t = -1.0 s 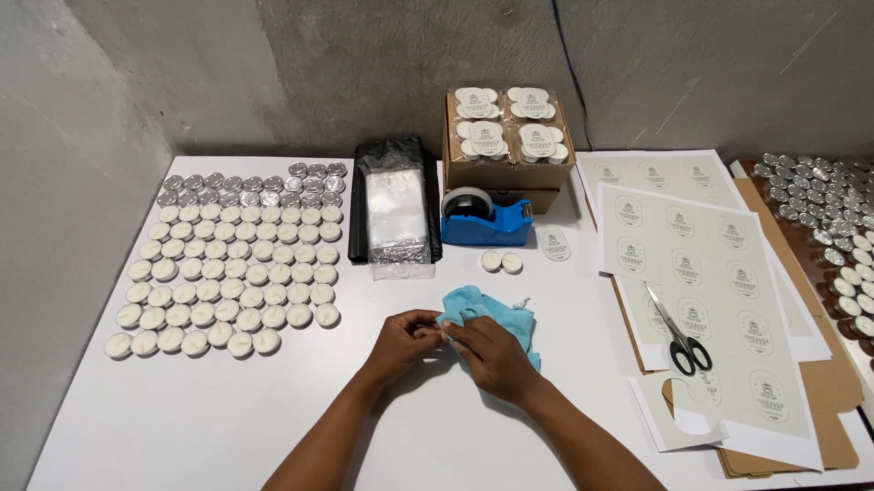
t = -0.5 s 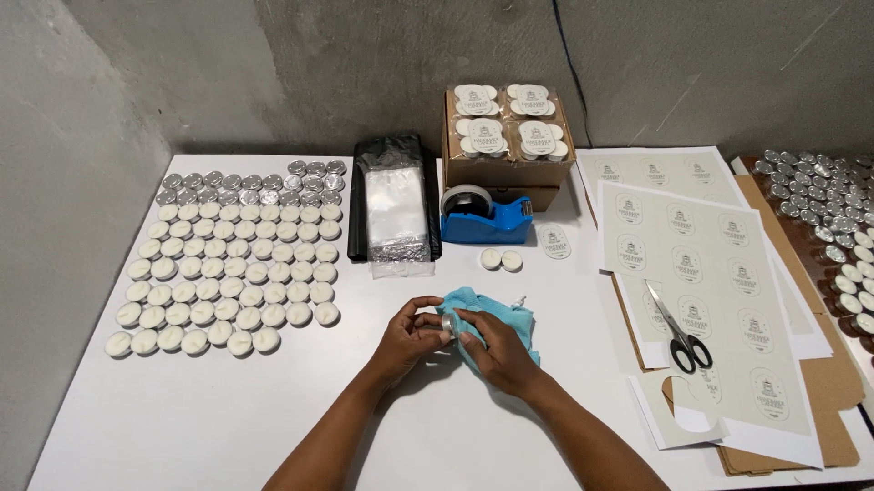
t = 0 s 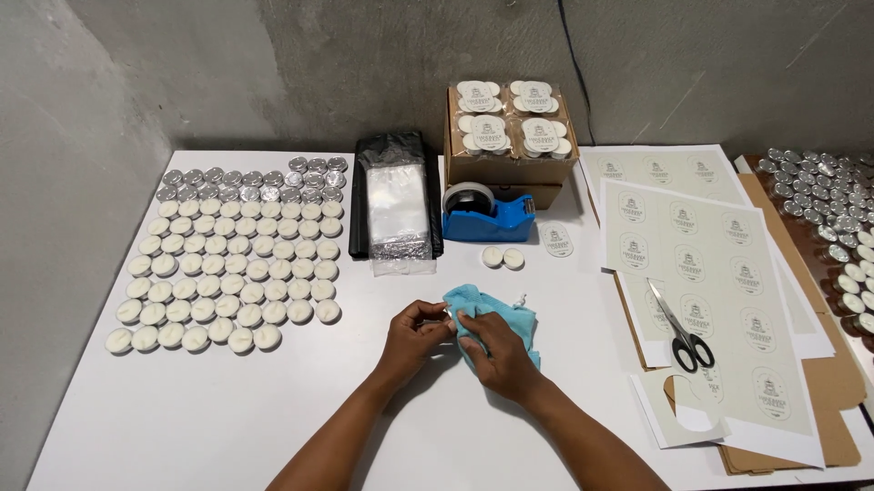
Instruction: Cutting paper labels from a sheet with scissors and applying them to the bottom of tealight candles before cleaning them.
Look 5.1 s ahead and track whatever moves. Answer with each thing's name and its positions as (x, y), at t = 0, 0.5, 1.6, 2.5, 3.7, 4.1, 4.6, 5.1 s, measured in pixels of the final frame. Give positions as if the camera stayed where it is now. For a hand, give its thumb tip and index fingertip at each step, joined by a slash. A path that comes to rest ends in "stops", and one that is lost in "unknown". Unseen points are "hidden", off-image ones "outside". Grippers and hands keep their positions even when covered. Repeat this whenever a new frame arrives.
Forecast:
light blue cloth: (494, 319) (495, 319) (571, 323) (574, 326) (555, 303) (560, 294) (562, 305) (569, 327)
white tealight candle: (448, 318) (449, 324) (492, 283) (514, 279) stops
white tealight candle: (268, 337) (268, 337) (268, 337) (268, 337) (268, 337) (267, 332) (312, 341) (391, 315)
left hand: (457, 326)/(448, 309) (458, 333)/(452, 312) (496, 295)/(484, 266) (515, 291)/(505, 262) (281, 333)/(248, 319) (282, 335)/(257, 322) (328, 344)/(307, 333) (400, 328)/(392, 311)
right hand: (462, 336)/(456, 317) (466, 334)/(454, 312) (553, 310)/(547, 305) (557, 309)/(550, 303) (552, 300)/(549, 294) (557, 296)/(552, 289) (550, 303)/(548, 299) (525, 334)/(529, 315)

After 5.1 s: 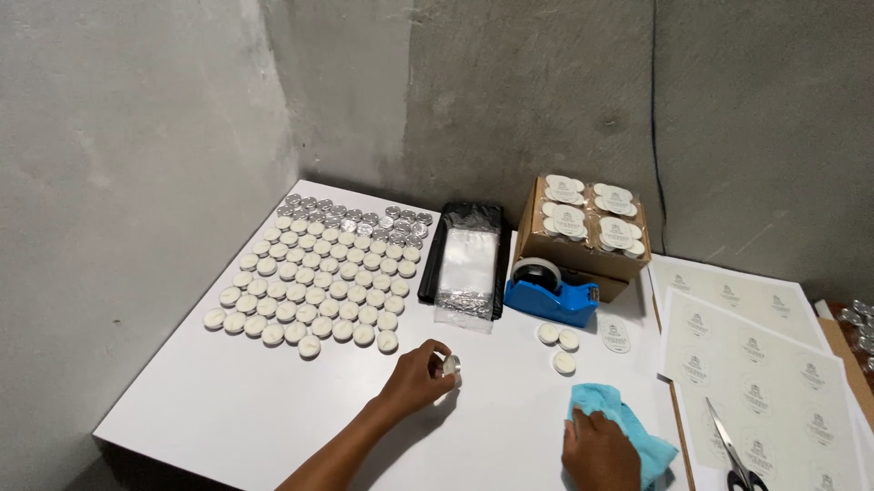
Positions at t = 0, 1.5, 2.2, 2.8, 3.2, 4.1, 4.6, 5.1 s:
light blue cloth: (617, 431) (558, 420) (554, 423) (555, 420) (589, 439) (626, 439) stops
white tealight candle: (449, 364) (508, 394) (509, 391) (509, 394) (519, 375) (552, 359) stops
left hand: (454, 379)/(449, 361) (503, 420)/(512, 386) (508, 406)/(509, 385) (505, 409)/(506, 389) (520, 388)/(521, 360) (547, 376)/(544, 340) (446, 328)/(465, 303) (456, 304)/(468, 285)
right hand: (569, 425)/(576, 407) (521, 413)/(516, 390) (522, 420)/(521, 393) (519, 419)/(522, 389) (558, 432)/(552, 409) (598, 419)/(595, 402) stops

